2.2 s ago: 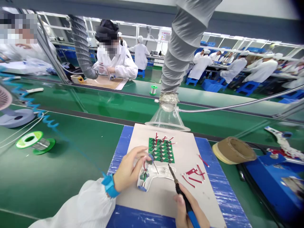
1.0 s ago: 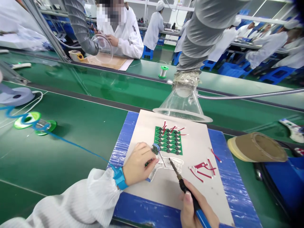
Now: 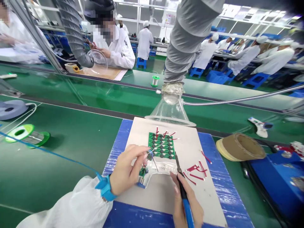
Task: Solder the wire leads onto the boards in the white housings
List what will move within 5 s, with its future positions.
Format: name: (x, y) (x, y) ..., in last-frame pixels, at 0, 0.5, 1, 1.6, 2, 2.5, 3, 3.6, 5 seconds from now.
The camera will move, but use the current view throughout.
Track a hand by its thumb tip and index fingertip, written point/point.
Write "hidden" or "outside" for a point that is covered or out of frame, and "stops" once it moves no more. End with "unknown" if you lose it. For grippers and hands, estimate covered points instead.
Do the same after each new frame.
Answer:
blue-handled soldering iron: (183, 192) (175, 186) (169, 188) (183, 195) (179, 197) stops
thin strand of solder wire: (155, 149) hidden hidden hidden (161, 160) (161, 160) (161, 160) (161, 160) hidden
left hand: (143, 158)/(152, 155) (155, 163)/(156, 167) (154, 167)/(154, 173) (158, 165)/(159, 170) (158, 166)/(159, 172) (158, 166)/(159, 171) (158, 166)/(158, 171) (158, 166)/(158, 171) (158, 163)/(158, 169)
right hand: (176, 186)/(176, 174) (172, 185)/(169, 170) (170, 188)/(165, 169) (177, 193)/(177, 183) (179, 199)/(175, 191) (176, 198)/(173, 191) (178, 197)/(175, 191) (178, 196)/(176, 190) (173, 193)/(172, 186)

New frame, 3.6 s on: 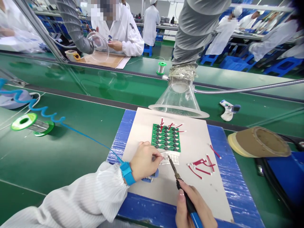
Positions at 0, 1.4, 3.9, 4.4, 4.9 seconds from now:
blue-handled soldering iron: (184, 191) (181, 191) hidden hidden (244, 190)
white plastic housing with wired board: (161, 160) (160, 162) (121, 74) stops
thin strand of solder wire: (165, 152) hidden (118, 91) hidden hidden
left hand: (161, 158)/(161, 163) (162, 155)/(162, 161) (127, 107)/(124, 99) (142, 138)/(146, 129) (142, 139)/(147, 131)
right hand: (182, 190)/(180, 184) (177, 186)/(177, 180) unknown

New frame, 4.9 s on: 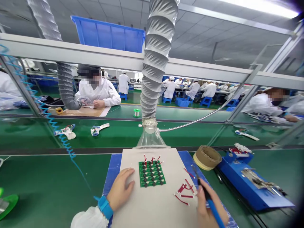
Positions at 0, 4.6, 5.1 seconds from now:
left hand: (131, 182)/(135, 172) (146, 123)/(142, 126) (135, 136)/(129, 135)
right hand: (197, 188)/(198, 180) (148, 178)/(146, 182) (152, 176)/(149, 181)

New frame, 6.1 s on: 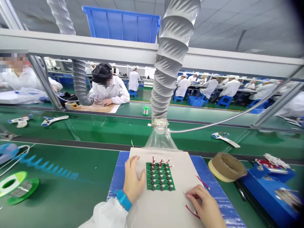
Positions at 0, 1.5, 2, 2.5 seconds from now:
thin strand of solder wire: (132, 143) hidden hidden outside
left hand: (140, 168)/(139, 157) (117, 167)/(117, 169) outside outside

